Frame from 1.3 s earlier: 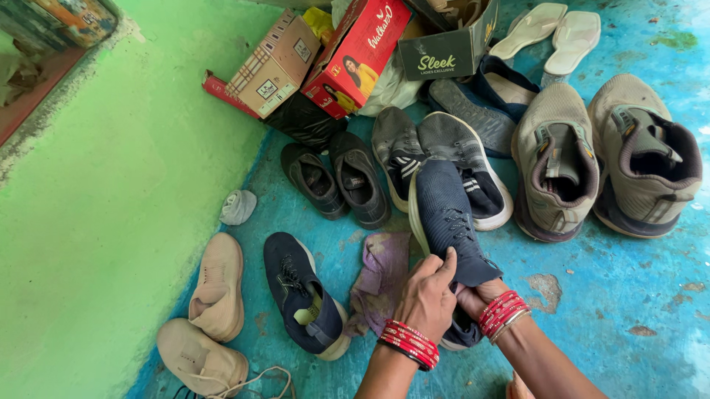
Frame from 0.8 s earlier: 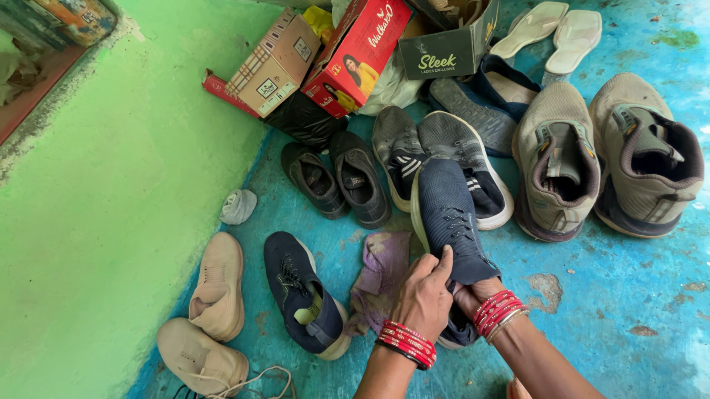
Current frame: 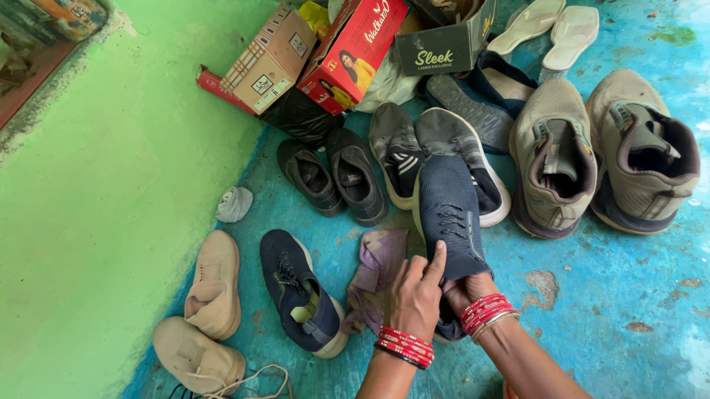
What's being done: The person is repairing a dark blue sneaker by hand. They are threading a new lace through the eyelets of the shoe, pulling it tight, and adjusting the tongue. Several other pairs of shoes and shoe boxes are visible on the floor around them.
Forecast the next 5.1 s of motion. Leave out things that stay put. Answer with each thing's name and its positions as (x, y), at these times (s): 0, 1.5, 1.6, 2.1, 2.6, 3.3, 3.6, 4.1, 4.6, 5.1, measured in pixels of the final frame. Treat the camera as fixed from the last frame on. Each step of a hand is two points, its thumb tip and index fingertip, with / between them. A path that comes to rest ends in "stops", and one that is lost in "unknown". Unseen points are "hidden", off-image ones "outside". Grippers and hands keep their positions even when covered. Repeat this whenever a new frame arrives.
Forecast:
dark blue sneaker: (450, 236) (446, 241) (444, 243) (422, 248) (423, 251) (418, 257) (437, 260) (437, 273) (429, 276) (425, 288)
dark shoelace: (453, 221) (446, 225) (440, 228) (412, 236) (414, 241) (403, 251) (386, 245) (376, 247) (396, 268) (396, 286)
left hand: (432, 281)/(443, 242) (430, 278)/(439, 252) (428, 284)/(437, 256) (412, 266)/(405, 251) (417, 271)/(413, 259) (391, 266)/(387, 268) (330, 227)/(324, 230) (277, 196)/(287, 201) (350, 195)/(352, 200) (385, 255)/(388, 245)
right hand: (460, 247)/(454, 241) (454, 248)/(449, 238) (450, 248)/(446, 238) (423, 256)/(419, 247) (427, 273)/(423, 259) (426, 274)/(419, 263) (435, 277)/(427, 265) (452, 292)/(446, 238) (458, 276)/(438, 250) (433, 261)/(451, 262)

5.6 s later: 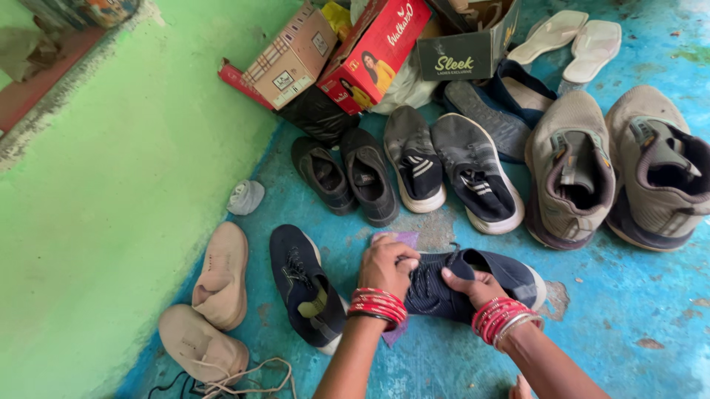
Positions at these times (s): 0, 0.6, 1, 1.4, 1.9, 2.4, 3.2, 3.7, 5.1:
dark blue sneaker: (453, 285) (451, 286) (450, 285) (450, 285) (450, 285) (450, 288) (450, 289) (453, 292) (447, 301)
dark shoelace: (425, 279) (442, 272) (444, 269) (445, 270) (443, 272) (448, 272) (443, 277) (446, 279) (443, 290)
left hand: (415, 261)/(413, 255) (429, 263)/(426, 236) (429, 270)/(423, 239) (431, 264)/(428, 237) (429, 272)/(422, 238) (437, 272)/(431, 238) (431, 278)/(415, 247) (432, 276)/(421, 245) (433, 293)/(421, 259)
right hand: (446, 273)/(442, 278) (444, 283)/(441, 274) (442, 283)/(440, 276) (443, 283)/(440, 277) (442, 283)/(440, 276) (444, 289)/(443, 281) (445, 299)/(441, 289) (451, 293)/(447, 277) (447, 302)/(445, 292)

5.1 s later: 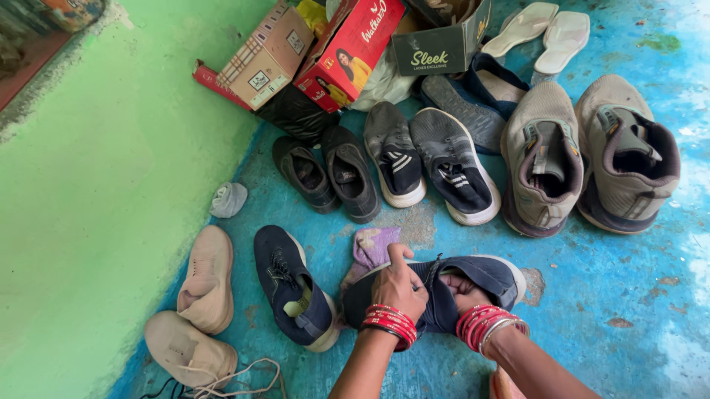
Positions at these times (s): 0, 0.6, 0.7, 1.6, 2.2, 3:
dark shoelace: (428, 283) (420, 290) (415, 296) (421, 295) (425, 289) (429, 288)
left hand: (418, 286)/(405, 253) (412, 283)/(401, 253) (401, 284)/(390, 262) (419, 286)/(406, 286) (406, 266)/(407, 264) (424, 286)/(416, 282)
right hand: (435, 293)/(433, 283) (438, 272)/(438, 267) (449, 276)/(446, 267) (454, 294)/(440, 273) (456, 287)/(450, 275) (442, 286)/(445, 277)

